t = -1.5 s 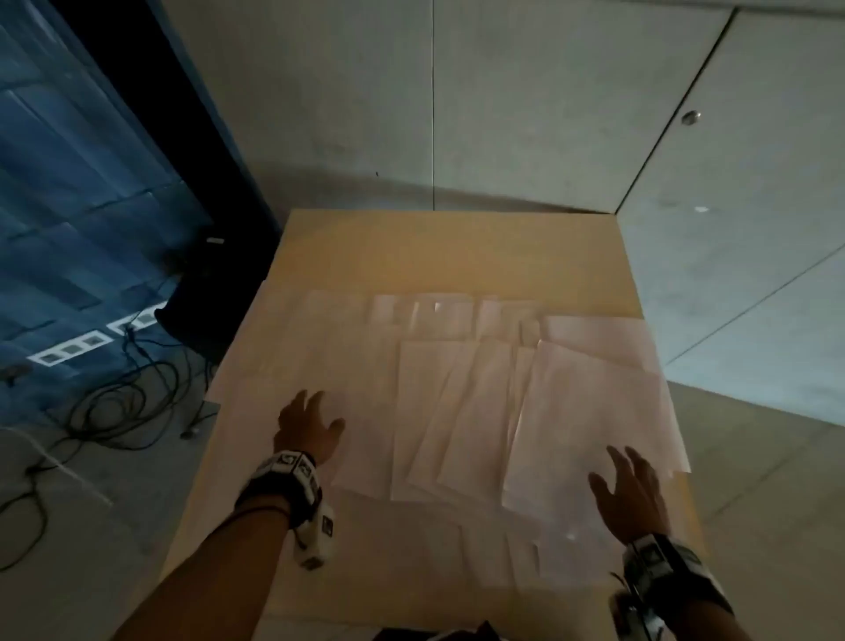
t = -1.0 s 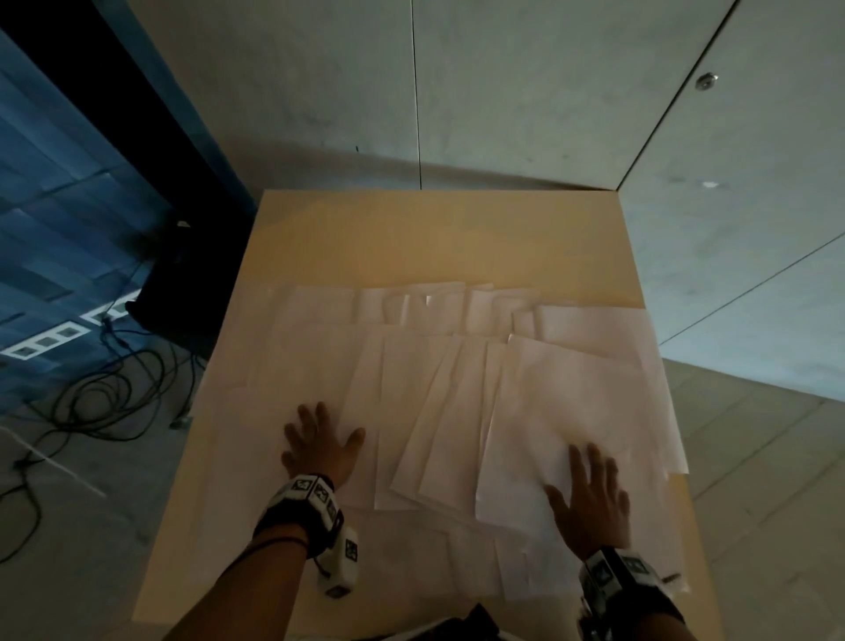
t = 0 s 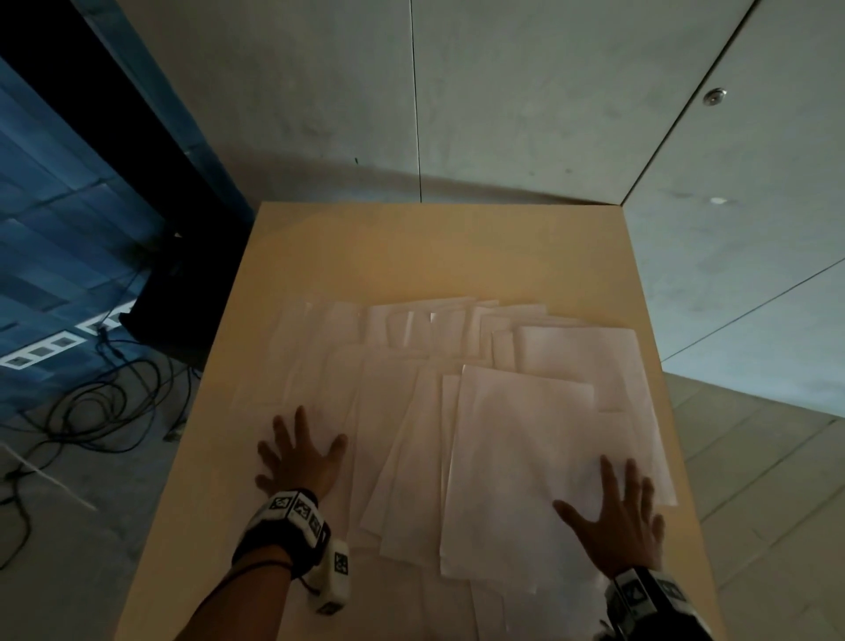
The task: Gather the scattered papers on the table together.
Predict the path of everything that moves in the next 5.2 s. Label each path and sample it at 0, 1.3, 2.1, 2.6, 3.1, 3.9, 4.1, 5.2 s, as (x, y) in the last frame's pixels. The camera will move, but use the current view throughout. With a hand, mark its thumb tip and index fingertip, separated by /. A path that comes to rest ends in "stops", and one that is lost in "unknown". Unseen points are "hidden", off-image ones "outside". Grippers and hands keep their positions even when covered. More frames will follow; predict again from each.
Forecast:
pile of white paper sheets: (442, 449) (451, 458) (456, 455) (455, 442) (468, 443) (471, 482) (475, 483) (501, 484)
left hand: (345, 436)/(302, 410) (385, 468)/(337, 434) (389, 454)/(351, 423) (379, 390)/(343, 362) (400, 388)/(363, 368) (417, 500)/(363, 466) (402, 500)/(347, 462) (453, 523)/(401, 479)
right hand: (553, 496)/(608, 455) (532, 520)/(590, 469) (537, 492)/(574, 452) (528, 422)/(558, 385) (521, 428)/(549, 389) (541, 537)/(584, 484) (566, 537)/(609, 489) (563, 541)/(594, 493)

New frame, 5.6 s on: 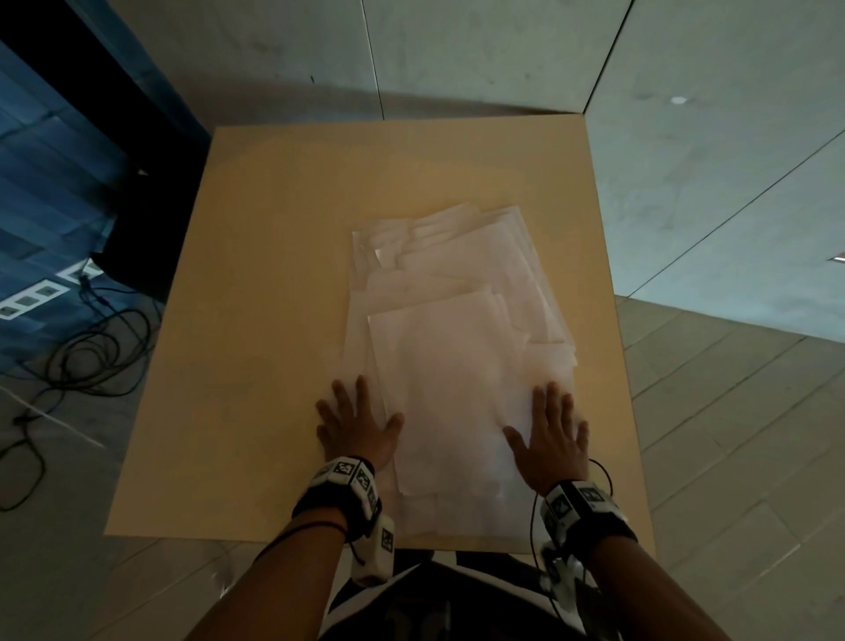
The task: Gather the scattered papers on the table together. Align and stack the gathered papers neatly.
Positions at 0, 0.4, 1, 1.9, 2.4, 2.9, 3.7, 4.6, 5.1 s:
pile of white paper sheets: (456, 377) (456, 372) (459, 370) (457, 358) (447, 355) (444, 352) stops
left hand: (402, 414)/(360, 378) (401, 411)/(359, 377) (391, 409)/(360, 381) (412, 337)/(372, 310) (403, 327)/(372, 295) (397, 305)/(362, 277) (388, 270)/(355, 251) (399, 253)/(363, 229) (369, 346)/(327, 329)
right hand: (507, 425)/(542, 388) (502, 423)/(539, 387) (503, 421)/(531, 400) (510, 342)/(547, 322) (496, 335)/(527, 311) (506, 312)/(528, 291) (498, 277)/(522, 259) (502, 267)/(520, 260) (530, 344)/(552, 332)

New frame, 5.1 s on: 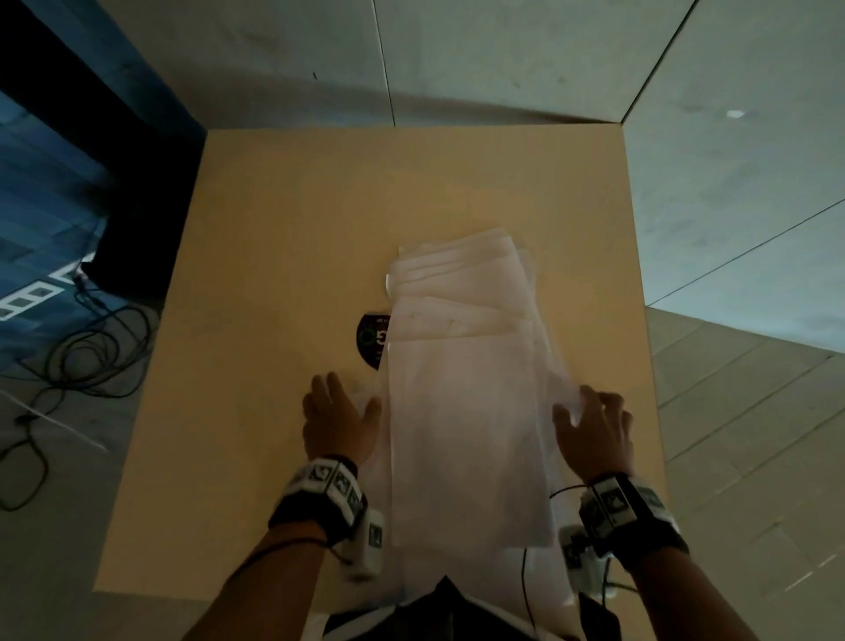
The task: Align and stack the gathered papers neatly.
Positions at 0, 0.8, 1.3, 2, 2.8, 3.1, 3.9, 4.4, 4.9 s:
pile of white paper sheets: (465, 403) (471, 430) (476, 423) (485, 427) (487, 434) (492, 430) (490, 423) (492, 412) (490, 408)
left hand: (376, 397)/(331, 373) (402, 458)/(357, 423) (397, 451)/(361, 434) (410, 483)/(382, 464) (402, 487)/(377, 470) (412, 478)/(383, 458) (434, 394)/(400, 355) (439, 354)/(401, 327) (445, 350)/(408, 323)
right hand: (557, 404)/(580, 387) (543, 461)/(575, 437) (554, 434)/(582, 419) (540, 504)/(567, 481) (558, 498)/(588, 479) (551, 489)/(579, 473) (567, 378)/(600, 347) (564, 346)/(589, 335) (548, 344)/(581, 333)

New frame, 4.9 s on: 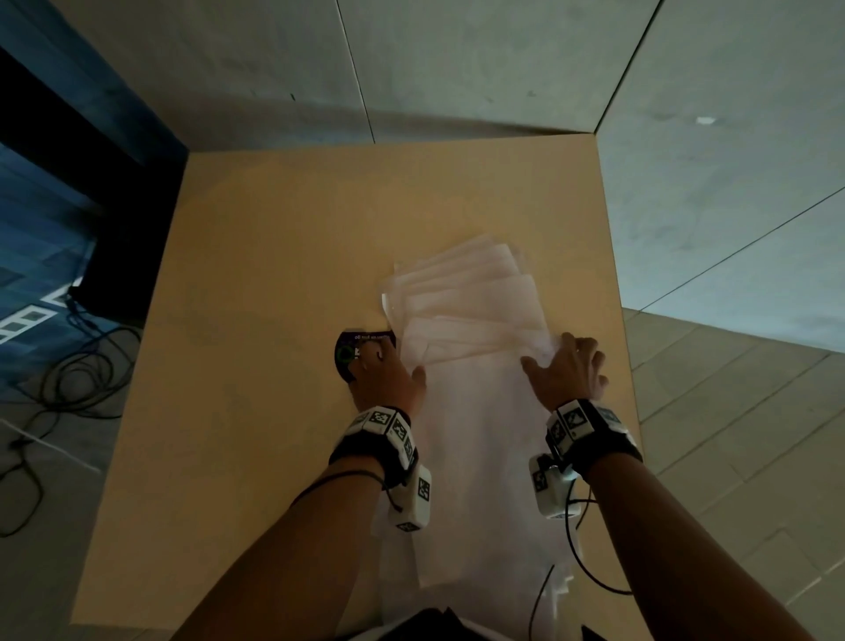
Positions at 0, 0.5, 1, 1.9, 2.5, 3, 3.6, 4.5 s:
pile of white paper sheets: (469, 423) (465, 421) (463, 422) (465, 422) (467, 428) (463, 416) (463, 414) (464, 405)
left hand: (422, 365)/(385, 339) (424, 369)/(389, 340) (422, 370)/(389, 339) (396, 390)/(354, 369) (407, 352)/(380, 340) (407, 322)/(386, 308) (394, 306)/(387, 295) (383, 347)/(366, 335)
right hand: (524, 357)/(559, 344) (504, 355)/(539, 346) (502, 358)/(535, 342) (526, 371)/(571, 350) (530, 364)/(560, 346) (515, 319)/(537, 311) (519, 325)/(535, 310) (538, 358)/(570, 345)

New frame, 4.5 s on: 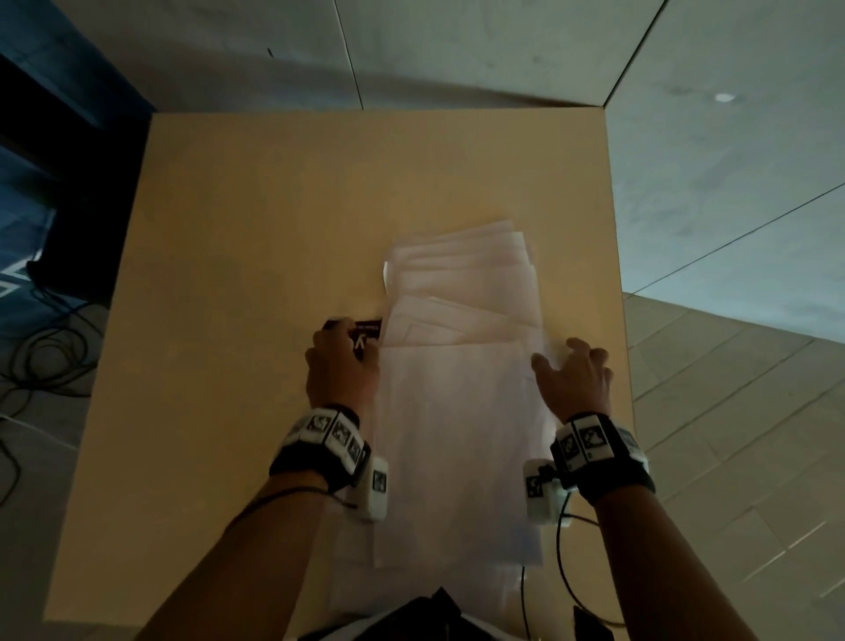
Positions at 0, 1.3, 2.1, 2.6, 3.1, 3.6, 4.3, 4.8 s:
pile of white paper sheets: (457, 403) (459, 445) (464, 440) (466, 439) (468, 444) (468, 439) (481, 433) (481, 433)
left hand: (371, 341)/(353, 326) (373, 480)/(352, 456) (383, 454)/(382, 453) (399, 481)/(365, 452) (383, 487)/(351, 462) (375, 437)/(362, 413) (372, 428)/(365, 415) (393, 425)/(386, 406)
right hand: (536, 356)/(569, 341) (515, 504)/(550, 479) (510, 464)/(544, 446) (500, 506)/(537, 491) (514, 511)/(549, 486) (559, 426)/(588, 407) (557, 417)/(585, 399) (540, 427)/(568, 408)

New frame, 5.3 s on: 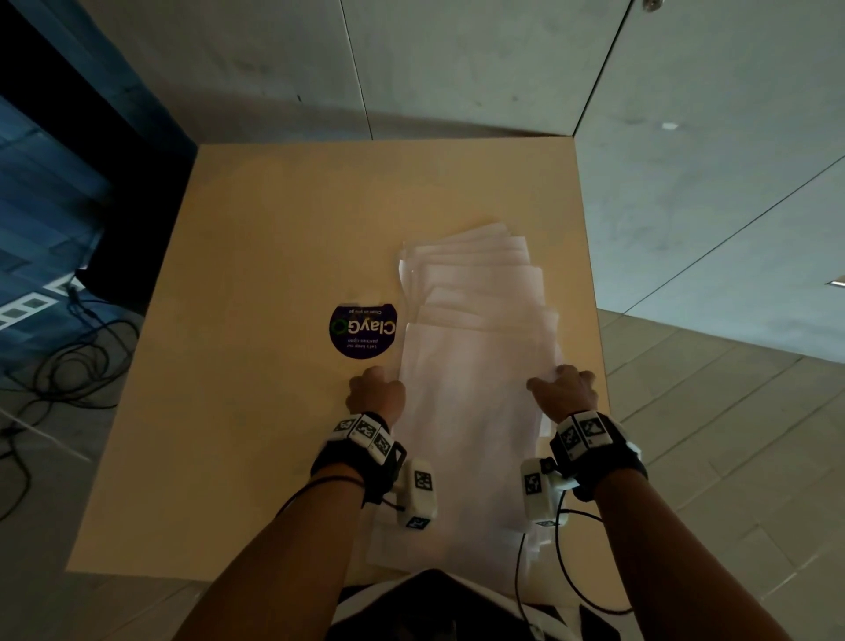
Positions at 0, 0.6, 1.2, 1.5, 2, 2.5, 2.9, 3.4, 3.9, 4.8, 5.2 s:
left hand: (393, 385)/(388, 381) (396, 332)/(395, 336) (409, 337)/(405, 336) (422, 355)/(415, 347) (428, 397)/(405, 386) (416, 415)/(400, 398) (418, 413)/(396, 394) (421, 423)/(394, 404) (428, 429)/(408, 411) (414, 341)/(417, 332) (410, 321)/(412, 322)
right hand: (532, 382)/(557, 374) (542, 347)/(570, 337) (529, 342)/(556, 340) (524, 354)/(554, 342) (528, 407)/(565, 389) (538, 382)/(562, 366) (540, 393)/(569, 378) (529, 415)/(563, 404) (523, 435)/(549, 421) (560, 360)/(571, 347) (555, 350)/(578, 336)

